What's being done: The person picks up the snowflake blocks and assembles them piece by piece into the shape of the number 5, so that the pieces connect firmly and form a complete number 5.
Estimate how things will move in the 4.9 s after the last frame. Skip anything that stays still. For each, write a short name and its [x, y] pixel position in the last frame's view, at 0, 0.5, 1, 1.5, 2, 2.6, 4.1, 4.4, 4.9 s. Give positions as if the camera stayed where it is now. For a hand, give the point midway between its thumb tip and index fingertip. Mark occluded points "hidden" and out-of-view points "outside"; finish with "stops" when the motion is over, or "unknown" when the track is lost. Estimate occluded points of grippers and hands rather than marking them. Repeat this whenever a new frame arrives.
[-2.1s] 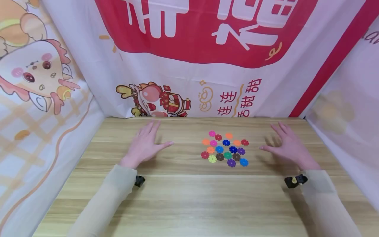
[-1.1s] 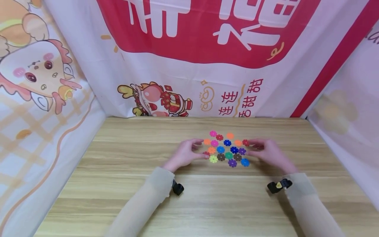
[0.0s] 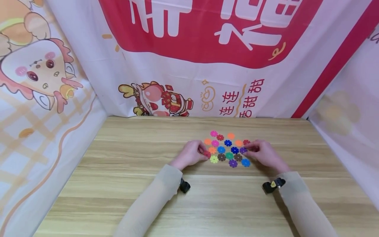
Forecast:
red snowflake block: [207, 154] [205, 149] [198, 139] [194, 142] [194, 145] [196, 146] [199, 148] [200, 151] [201, 152]
purple snowflake block: [243, 151] [243, 150] [244, 150] [243, 149] [237, 145] [222, 144] [207, 147] [207, 150] [207, 151]
left hand: [205, 154] [202, 150] [196, 140] [191, 143] [190, 146] [192, 147] [196, 149] [197, 152] [199, 153]
right hand: [241, 150] [241, 150] [241, 150] [241, 150] [236, 145] [221, 143] [204, 147] [204, 150] [205, 153]

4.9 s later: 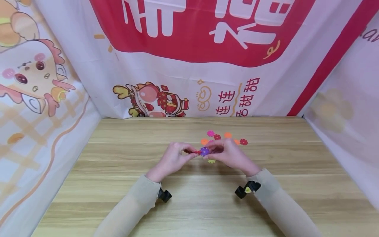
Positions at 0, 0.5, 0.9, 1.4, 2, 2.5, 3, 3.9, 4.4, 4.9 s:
red snowflake block: [198, 153] [202, 153] [207, 155] [217, 153] [217, 153] [217, 154] [219, 152] [214, 153] [214, 153] [214, 150]
purple snowflake block: [204, 151] [209, 152] [215, 154] [224, 153] [225, 153] [225, 154] [227, 152] [222, 153] [221, 152] hidden
orange snowflake block: [204, 142] [204, 142] [204, 142] [204, 142] [205, 141] [206, 140] [207, 142] [206, 153] stops
left hand: [195, 154] [199, 155] [202, 154] [202, 139] [203, 140] [205, 141] [204, 143] [202, 151] stops
right hand: [202, 153] [205, 153] [209, 154] [219, 153] [220, 153] [220, 154] [221, 152] [217, 153] [213, 152] [212, 152]

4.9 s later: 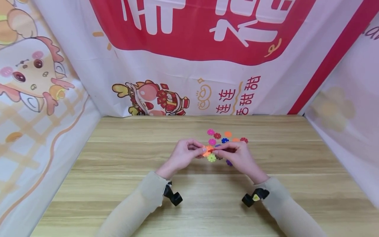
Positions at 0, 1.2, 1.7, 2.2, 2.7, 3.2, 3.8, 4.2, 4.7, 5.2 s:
red snowflake block: [214, 149] [220, 144] [223, 143] [224, 143] [224, 144] [225, 144] [226, 144] [225, 144] [220, 146] [217, 149]
orange snowflake block: [207, 152] [213, 146] [216, 144] [217, 145] [217, 145] [218, 145] [219, 146] [219, 144] [214, 148] [211, 150]
orange snowflake block: [210, 148] [210, 148] [210, 148] [209, 149] [209, 149] [208, 147] [206, 143] [200, 143] [200, 147] [202, 149]
left hand: [202, 149] [200, 139] [207, 145] [208, 149] [208, 149] [205, 146] [203, 145] [196, 144] [196, 148] [198, 150]
right hand: [212, 151] [220, 144] [222, 143] [223, 143] [224, 144] [224, 144] [226, 144] [225, 144] [220, 146] [217, 148]

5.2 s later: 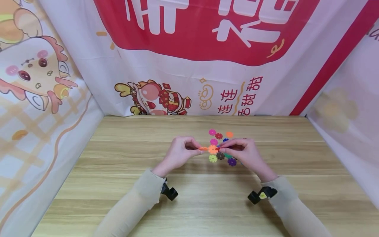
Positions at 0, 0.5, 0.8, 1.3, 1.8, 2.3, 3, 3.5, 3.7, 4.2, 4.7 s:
right hand: [219, 148] [219, 148] [216, 146] [212, 148] [213, 151] [212, 152] [211, 153] [211, 152] [211, 152] [209, 154] [209, 155]

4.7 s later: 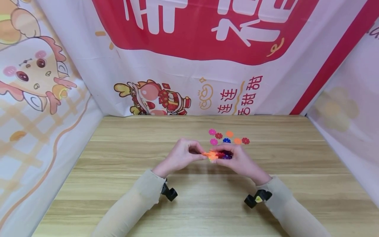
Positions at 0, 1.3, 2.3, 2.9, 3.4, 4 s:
red snowflake block: [220, 155] [234, 149] [235, 149] [235, 149] [233, 152] [231, 153]
purple snowflake block: [227, 156] [240, 149] [241, 150] [242, 151] [239, 152] [238, 154]
orange snowflake block: [213, 155] [226, 148] [227, 148] [227, 149] [225, 151] [223, 153]
orange snowflake block: [206, 154] [218, 147] [219, 146] [220, 147] [217, 150] [216, 152]
yellow snowflake block: [213, 161] [213, 161] [213, 158] [209, 152] stops
left hand: [203, 156] [212, 157] [210, 158] [206, 149] stops
right hand: [208, 155] [222, 148] [223, 148] [223, 148] [221, 150] [219, 152]

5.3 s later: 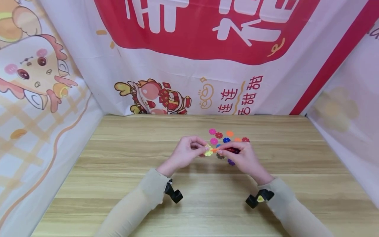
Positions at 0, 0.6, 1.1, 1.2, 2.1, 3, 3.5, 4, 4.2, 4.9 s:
red snowflake block: [231, 150] [229, 151] [228, 153] [228, 153] [239, 149] [241, 150] hidden hidden hidden hidden
purple snowflake block: [236, 151] [234, 153] [234, 153] [234, 153] [246, 150] [248, 151] [245, 155] [241, 159] [240, 161] [237, 166]
orange snowflake block: hidden [221, 151] [220, 152] [221, 152] [232, 147] [234, 147] [236, 147] [234, 148] [232, 148] [229, 151]
orange snowflake block: [215, 150] [214, 152] [214, 152] [214, 152] [225, 146] [227, 146] [231, 144] [228, 145] [228, 145] [225, 147]
yellow snowflake block: [208, 151] [207, 153] [207, 152] [207, 152] [218, 145] [219, 144] [224, 139] [222, 140] stops
left hand: [205, 147] [204, 149] [204, 148] [204, 147] [212, 137] [211, 141] [208, 143] [210, 145] stops
right hand: [216, 150] [214, 152] [215, 151] [216, 151] [227, 146] [228, 146] [230, 146] [226, 146] [224, 146] [221, 147]

